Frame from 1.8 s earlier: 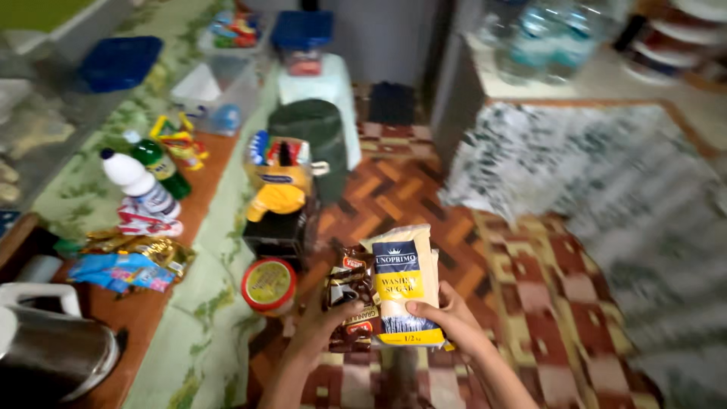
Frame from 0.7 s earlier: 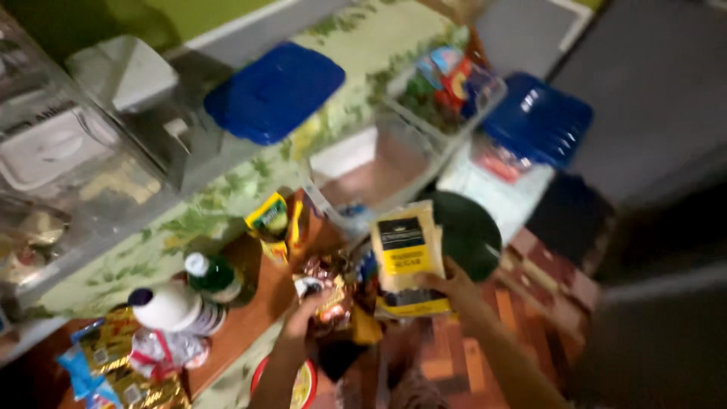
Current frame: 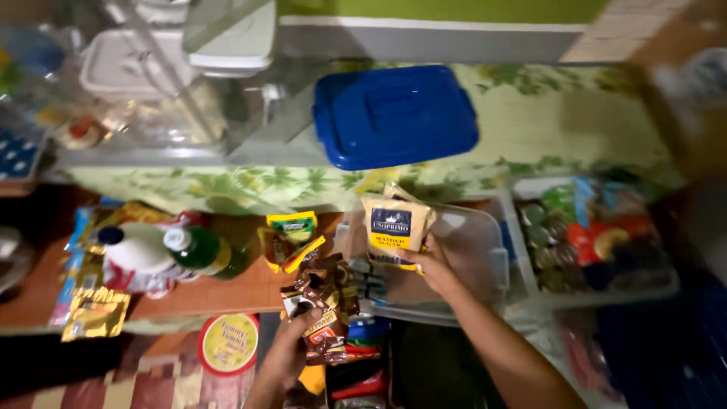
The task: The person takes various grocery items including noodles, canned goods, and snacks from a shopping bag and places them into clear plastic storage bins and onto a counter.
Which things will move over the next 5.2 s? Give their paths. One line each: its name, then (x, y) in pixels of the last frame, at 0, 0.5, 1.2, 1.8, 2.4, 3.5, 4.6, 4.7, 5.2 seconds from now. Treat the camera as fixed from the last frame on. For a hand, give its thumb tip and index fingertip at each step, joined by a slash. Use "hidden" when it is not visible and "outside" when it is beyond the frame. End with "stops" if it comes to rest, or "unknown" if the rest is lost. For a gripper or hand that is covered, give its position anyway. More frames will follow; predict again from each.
bags of washed sugar: (396, 229) (373, 231) stops
bunch of brown coffee sachets: (323, 307) (326, 305) (431, 270) (435, 279) (428, 272) (410, 259) stops
left hand: (313, 315)/(323, 306) (318, 319)/(325, 310) (434, 264)/(421, 250) (425, 302)/(412, 257) (422, 278)/(414, 246) (409, 273)/(413, 270) (396, 272)/(393, 266) (391, 269)/(392, 266) (399, 279)/(397, 248)
right hand: (399, 254)/(407, 231) (373, 252)/(375, 240) (448, 274)/(443, 250) (439, 265)/(435, 259) (411, 231)/(408, 226) (411, 247)/(416, 231) (418, 267)/(423, 265) (417, 276)/(421, 274) (414, 281)/(412, 277)

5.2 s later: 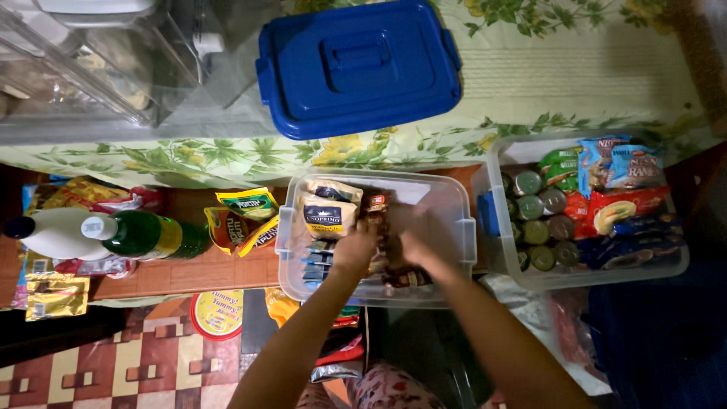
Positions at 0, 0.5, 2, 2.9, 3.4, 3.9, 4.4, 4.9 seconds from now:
red and yellow Datu Puti pouch: (260, 235) (260, 235) (260, 235) (270, 230) (375, 263) (567, 225) (604, 148) (587, 148)
small yellow packet: hidden hidden (400, 268) (343, 245) (381, 317) (555, 289) hidden hidden
left hand: (371, 256)/(369, 224) (360, 247)/(367, 231) (371, 257)/(367, 259) (256, 240)/(259, 243) (340, 272)/(334, 261) (575, 236)/(569, 224) (598, 142)/(601, 131) (584, 155)/(581, 135)
right hand: (391, 257)/(390, 253) (412, 262)/(405, 254) (388, 255)/(384, 251) (328, 244)/(327, 228) (389, 282)/(364, 268) (564, 251)/(538, 248) (534, 188)/(536, 171) (539, 188)/(547, 168)

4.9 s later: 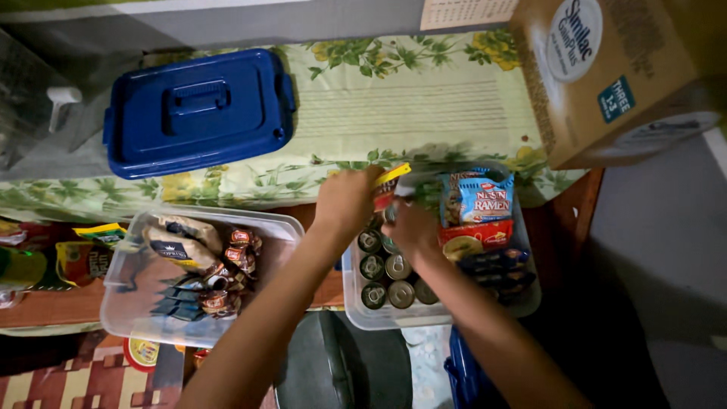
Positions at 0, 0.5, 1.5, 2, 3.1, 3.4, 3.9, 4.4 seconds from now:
red and yellow Datu Puti pouch: (386, 187) (394, 191) (410, 216) stops
can with white and orange label: (401, 294) (386, 301) stops
green sardine can: (374, 295) (374, 295) (374, 295) (374, 295) (383, 273) (390, 273) (389, 272) (384, 274)
small green can with pull tab: (369, 241) (369, 241) (370, 235) (372, 208) (367, 245) stops
left hand: (381, 194)/(380, 173) (384, 193)/(387, 180) (383, 222)/(408, 206) (359, 222)/(362, 202) (393, 311)/(388, 255) (379, 311)/(385, 252) (375, 304)/(388, 251) (383, 316)/(388, 258)
right hand: (383, 225)/(393, 205) (403, 303)/(388, 286) (411, 283)/(401, 265) (415, 278)/(425, 229) (410, 304)/(407, 295) (409, 296)/(408, 288) (416, 297)/(419, 274) (419, 279)/(415, 258)

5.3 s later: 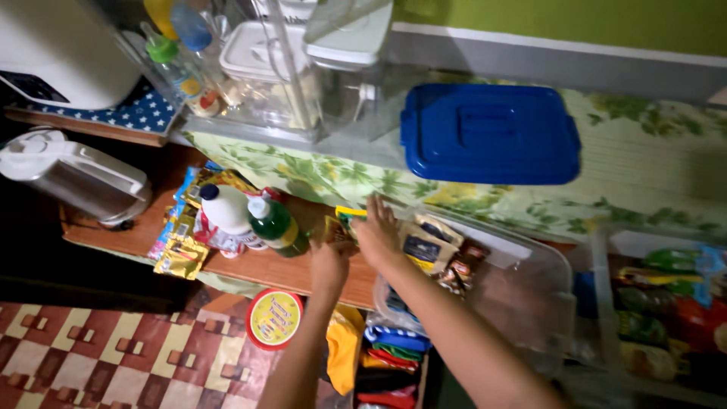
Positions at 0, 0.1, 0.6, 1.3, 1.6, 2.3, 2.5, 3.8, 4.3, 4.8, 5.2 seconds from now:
green and yellow Datu Puti pouch: (351, 219) (351, 219) (409, 217) outside (687, 246) (623, 253) (610, 258) (652, 277) (652, 277) hidden hidden
brown and yellow sauce pouch: (336, 232) (334, 230) (384, 210) (725, 266) (671, 252) (618, 255) (603, 258) (626, 273) (626, 273) hidden hidden
left hand: (350, 250)/(353, 245) (351, 246)/(352, 238) (403, 228)/(404, 217) (705, 251)/(706, 248) (662, 252)/(673, 241) (603, 258)/(600, 255) (608, 258)/(604, 257) (629, 366)/(632, 315) outside/(399, 395) outside outside
right hand: (358, 227)/(357, 224) (364, 234)/(359, 231) (403, 216)/(407, 203) (705, 281)/outside (641, 255)/(657, 243) (596, 265)/(616, 237) (586, 261)/(583, 248) (653, 331)/(656, 304) outside/(416, 400) outside outside

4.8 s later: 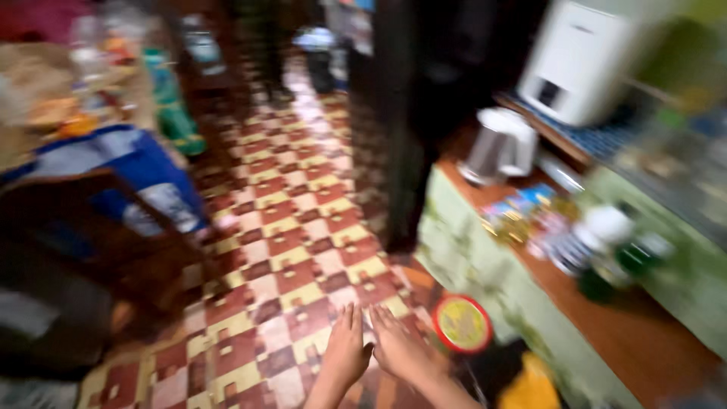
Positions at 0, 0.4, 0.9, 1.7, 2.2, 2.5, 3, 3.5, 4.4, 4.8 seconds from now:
red and blue cracker bag: hidden hidden hidden (119, 183) (152, 212) (142, 208) (85, 169) (81, 167) (50, 141) (50, 141)
Coco Mama coconut milk pouch: hidden hidden hidden (167, 239) (167, 239) (167, 239) (167, 239) (158, 236) (120, 194) (121, 188)
left hand: (370, 349)/(357, 307) (266, 262)/(249, 238) (174, 182)/(159, 166) (152, 182)/(155, 184) (142, 156)/(141, 177) (124, 184)/(125, 196) (132, 244)/(134, 251) (169, 245)/(169, 251) (126, 216)/(133, 219) (130, 255)/(136, 251)
right hand: (377, 347)/(375, 311) (272, 255)/(257, 233) (180, 175)/(161, 162) (131, 162)/(115, 167) (162, 213)/(157, 216) (145, 224)/(140, 214) (120, 189)/(117, 190) (138, 191)/(138, 192) (127, 202)/(131, 206) (126, 195)/(130, 196)

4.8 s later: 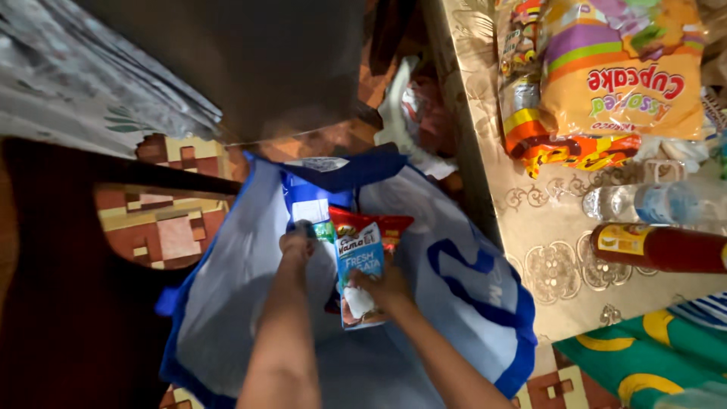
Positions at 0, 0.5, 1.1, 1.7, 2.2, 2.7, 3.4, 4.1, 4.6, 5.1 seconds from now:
Coco Mama coconut milk pouch: (361, 276) (360, 272) (368, 278) (353, 306) (360, 309) (355, 263) (345, 259) (407, 330) outside outside
dark blue pouch with white label: (315, 201) (317, 210) (296, 260) (315, 333) (324, 331) (332, 351) hidden hidden hidden hidden
teal and green packet: (323, 232) (323, 232) (323, 232) (323, 232) (323, 232) (323, 232) (302, 248) (349, 306) outside outside
left hand: (300, 220)/(309, 226) (289, 216)/(298, 217) (274, 291)/(287, 293) (348, 348)/(353, 353) (362, 321)/(358, 327) (319, 259)/(315, 265) (323, 240)/(318, 228) (335, 276)/(356, 276) (432, 355)/(440, 333) outside
right hand: (353, 276)/(373, 257) (349, 274)/(365, 255) (374, 288)/(384, 237) (373, 338)/(349, 317) (370, 338)/(359, 325) (357, 284)/(348, 267) (356, 279)/(344, 256) (404, 329)/(404, 303) outside outside

